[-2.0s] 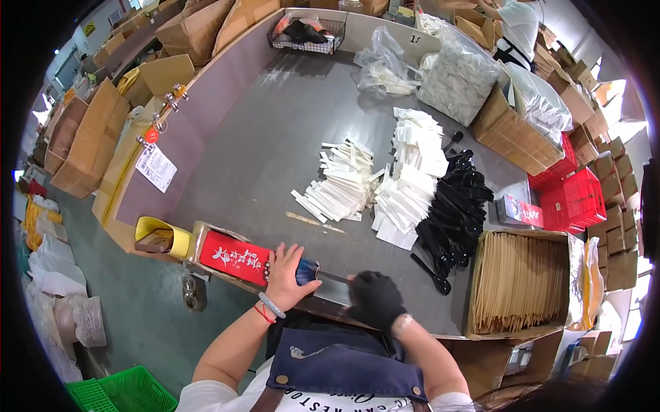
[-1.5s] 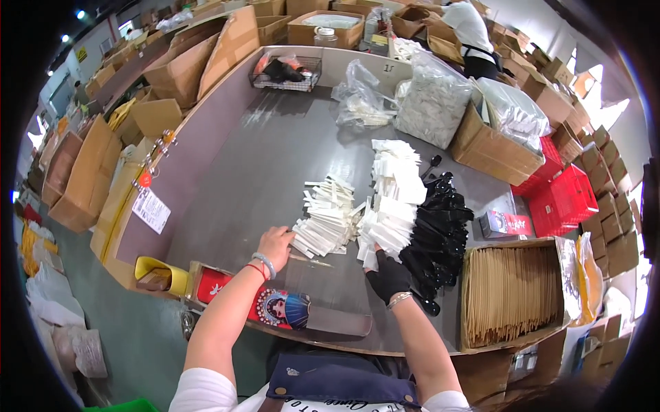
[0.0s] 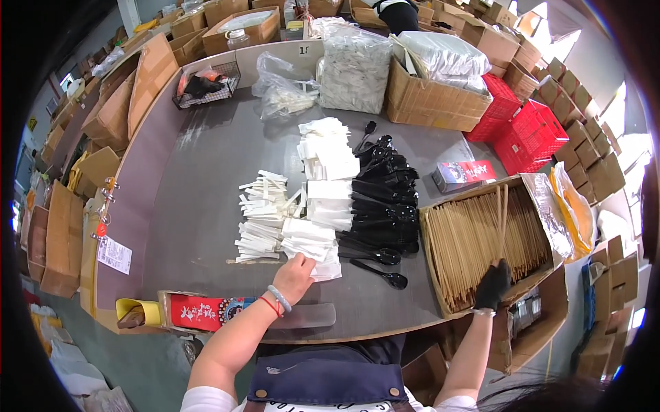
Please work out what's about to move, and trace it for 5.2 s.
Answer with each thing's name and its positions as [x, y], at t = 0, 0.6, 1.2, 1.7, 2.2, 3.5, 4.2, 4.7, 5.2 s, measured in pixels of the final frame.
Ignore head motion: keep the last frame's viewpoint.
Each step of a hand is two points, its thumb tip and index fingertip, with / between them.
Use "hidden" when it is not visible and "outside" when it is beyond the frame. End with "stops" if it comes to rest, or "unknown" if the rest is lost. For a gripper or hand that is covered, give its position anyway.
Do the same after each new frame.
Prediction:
red printed cutlery sleeve: [217, 313] [217, 313] [214, 315] [218, 315] [234, 313] [174, 257] stops
red printed cutlery sleeve: hidden hidden hidden hidden [178, 313] [214, 312] stops
pair of wooden chopsticks: [502, 221] [361, 260] [315, 301] [304, 322] hidden hidden hidden hidden hidden
folded white napkin with toothpick packet: [318, 267] [303, 317] [293, 321] [290, 319] hidden hidden hidden hidden hidden
folded white napkin with toothpick packet: hidden hidden hidden hidden hidden hidden [272, 275] [274, 280] [316, 271]
black plastic spoon: [382, 274] [368, 275] [304, 312] [302, 311] [294, 315] hidden hidden hidden hidden
left hand: [313, 281]/[313, 267] [292, 326]/[292, 312] [271, 340]/[266, 318] [267, 339]/[265, 306] [287, 332]/[290, 304] [277, 319]/[247, 290] [261, 277]/[259, 273] [271, 288]/[272, 283] [311, 280]/[308, 272]
right hand: [489, 264]/[490, 260] [383, 279]/[388, 276] [342, 315]/[337, 301] [340, 321]/[325, 308] [299, 332]/[301, 321] [311, 332]/[319, 311] [489, 262]/[499, 255] [496, 258]/[501, 253] [381, 263]/[386, 258]

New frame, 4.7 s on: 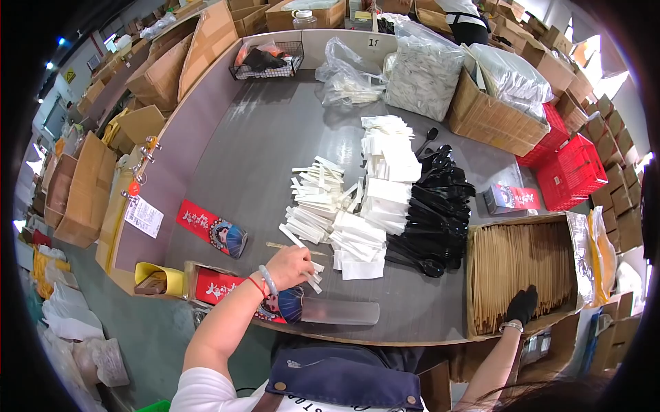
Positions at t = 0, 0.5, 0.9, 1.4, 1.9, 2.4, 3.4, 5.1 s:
long metal loading tray: [335, 311] [335, 311] [335, 311] [335, 311] [335, 311] [335, 311] [353, 298] [336, 310]
red printed cutlery sleeve: [249, 295] [249, 295] [249, 295] [249, 295] [249, 295] [247, 295] [253, 273] [212, 247]
pair of wooden chopsticks: hidden [417, 250] [389, 245] [383, 259] [329, 300] [334, 315] hidden hidden
folded white napkin with toothpick packet: [312, 270] [358, 269] [359, 268] [337, 308] [333, 315] [329, 311] hidden hidden
left hand: [308, 277]/[309, 273] [351, 277]/[351, 269] [351, 284]/[351, 273] [319, 334]/[330, 318] [311, 333]/[319, 319] [297, 326]/[298, 294] [306, 291]/[317, 284] [302, 263]/[300, 262]
right hand: [525, 289]/[530, 286] [423, 273]/[429, 269] [413, 264]/[416, 257] [416, 270]/[414, 263] [354, 309]/[360, 301] [369, 321]/[362, 308] [374, 316]/[381, 290] [513, 288]/[519, 285]

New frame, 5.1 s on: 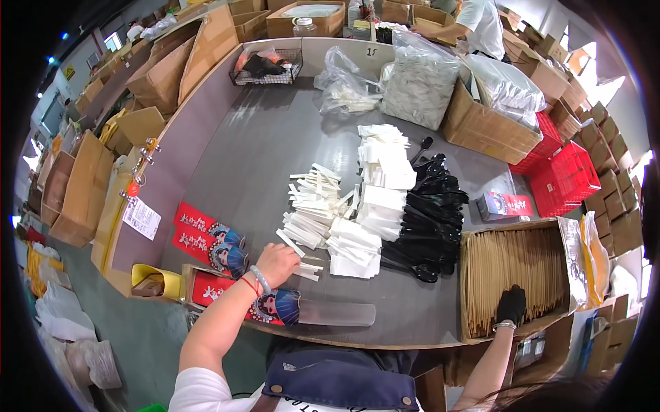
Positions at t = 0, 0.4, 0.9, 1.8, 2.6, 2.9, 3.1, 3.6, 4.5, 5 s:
long metal loading tray: [333, 313] [333, 313] [333, 313] [333, 313] [333, 313] [333, 313] [330, 311] [344, 304] [331, 311] [331, 311]
red printed cutlery sleeve: [247, 298] [247, 298] [247, 298] [247, 298] [257, 299] [266, 296] [265, 296] [215, 226] [214, 208] [214, 208]
pair of wooden chopsticks: hidden [525, 255] [386, 249] [317, 308] [332, 318] hidden hidden hidden hidden hidden
folded white napkin with toothpick packet: [307, 269] [347, 265] [350, 268] [329, 318] hidden hidden hidden hidden hidden hidden
folded white napkin with toothpick packet: hidden hidden hidden hidden hidden hidden hidden hidden [301, 265] [332, 270]
black plastic spoon: [412, 271] [412, 271] [403, 268] [335, 305] [328, 306] hidden hidden hidden hidden hidden
left hand: [299, 268]/[297, 266] [336, 275]/[341, 259] [336, 278]/[340, 265] [315, 338]/[323, 323] [313, 329]/[317, 298] [316, 323]/[326, 295] [315, 319]/[331, 308] [281, 288]/[280, 273] [297, 283]/[294, 269] [325, 272]/[324, 269]
right hand: [507, 293]/[512, 290] [509, 293]/[515, 287] [408, 268]/[412, 263] [350, 312]/[351, 306] [351, 322]/[351, 315] [329, 324]/[337, 311] [344, 323]/[349, 298] [371, 324]/[381, 299] [372, 302]/[379, 284] [503, 294]/[511, 289]

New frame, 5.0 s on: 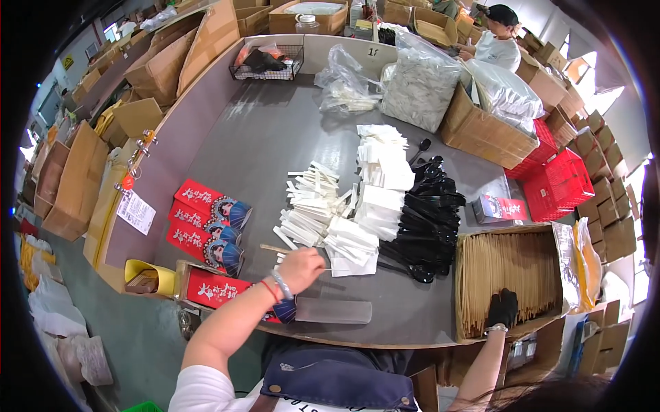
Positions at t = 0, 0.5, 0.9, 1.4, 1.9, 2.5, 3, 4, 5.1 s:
red printed cutlery sleeve: [240, 295] [240, 295] [240, 295] [240, 295] [240, 295] [255, 298] [261, 297] [211, 208] [211, 208]
red printed cutlery sleeve: hidden hidden hidden hidden hidden [196, 286] [196, 286] [240, 295] [242, 296]
pair of wooden chopsticks: hidden hidden [446, 246] [386, 250] [316, 302] [325, 317] hidden hidden hidden
folded white napkin with toothpick packet: [328, 270] [348, 271] [325, 313] [330, 313] [322, 317] hidden hidden hidden hidden
black plastic spoon: [408, 271] [408, 271] [408, 271] [394, 265] [324, 307] [324, 305] hidden hidden hidden
left hand: [322, 271]/[320, 269] [335, 280]/[334, 274] [317, 313]/[323, 304] [313, 325]/[318, 318] [305, 336]/[311, 320] [308, 329]/[311, 299] [312, 317]/[323, 301] [300, 311]/[279, 277] [292, 273]/[290, 269]
right hand: [496, 296]/[504, 291] [495, 292]/[502, 289] [465, 281]/[465, 276] [407, 266]/[410, 261] [343, 312]/[344, 303] [338, 322]/[332, 310] [333, 323]/[341, 299] [355, 331]/[362, 307] [496, 292]/[505, 288]

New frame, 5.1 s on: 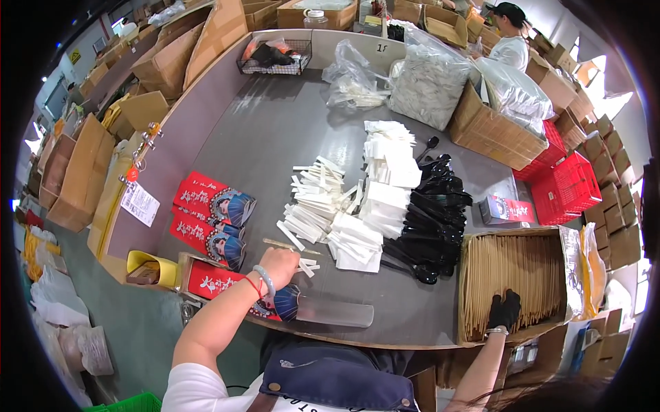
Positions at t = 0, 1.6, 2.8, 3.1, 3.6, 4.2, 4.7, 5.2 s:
red printed cutlery sleeve: [242, 289] [242, 289] [242, 289] [242, 289] [240, 290] [255, 296] [257, 291] [205, 221]
red printed cutlery sleeve: hidden hidden hidden hidden hidden [195, 280] [195, 280] [239, 288]
pair of wooden chopsticks: hidden [479, 267] [405, 265] [360, 284] [339, 304] [335, 317] hidden hidden
folded white napkin with toothpick packet: [306, 265] [348, 246] [352, 247] [336, 311] [327, 315] hidden hidden hidden
black plastic spoon: hidden [408, 275] hidden hidden [332, 305] [325, 305] hidden hidden
stack of folded white napkins: [356, 243] [350, 270] stops
left hand: [293, 269]/[291, 265] [338, 250]/[336, 249] [337, 267]/[333, 262] [318, 319]/[319, 313] [295, 330]/[301, 307] [305, 326]/[313, 295] [314, 312]/[323, 307] [294, 305]/[279, 276]
right hand: [498, 293]/[507, 290] [462, 293]/[463, 289] [420, 285]/[422, 281] [382, 299]/[382, 298] [361, 316]/[360, 303] [353, 323]/[354, 315] [343, 326]/[349, 303] [357, 328]/[368, 305]

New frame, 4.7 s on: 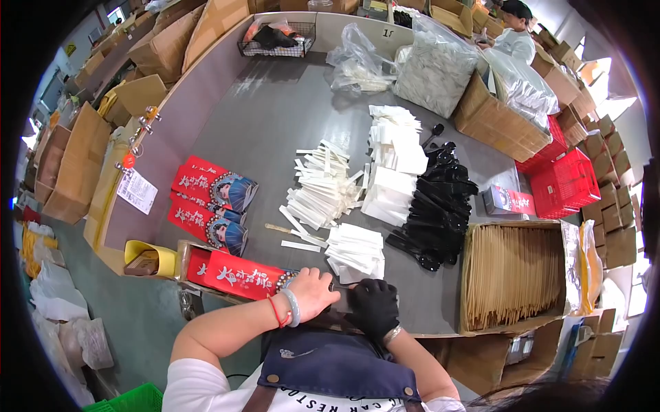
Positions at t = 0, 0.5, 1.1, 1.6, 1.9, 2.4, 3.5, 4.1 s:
long metal loading tray: [343, 299] [348, 297] [321, 297] [336, 297] stops
red printed cutlery sleeve: [263, 278] [208, 205] stops
red printed cutlery sleeve: [197, 267] [244, 275] stops
pair of wooden chopsticks: hidden hidden hidden hidden hidden hidden [341, 289] [329, 301]
folded white napkin with toothpick packet: hidden hidden hidden [309, 239] [326, 237] [350, 235] [333, 300] [322, 296]
black plastic spoon: hidden hidden hidden hidden hidden hidden [364, 287] [332, 291]
left hand: [320, 299]/[329, 294] [299, 292]/[285, 262] [303, 288]/[290, 259] [295, 239]/[294, 238] [343, 235]/[343, 231] [346, 241]/[344, 227] [312, 324]/[320, 309] [301, 313]/[305, 282]
right hand: [349, 314]/[356, 290] [363, 316]/[375, 293] [322, 312]/[329, 284] [499, 288]/[508, 284] [497, 289]/[503, 285] [504, 288]/[510, 286] [374, 292]/[373, 288] [354, 311]/[347, 296]

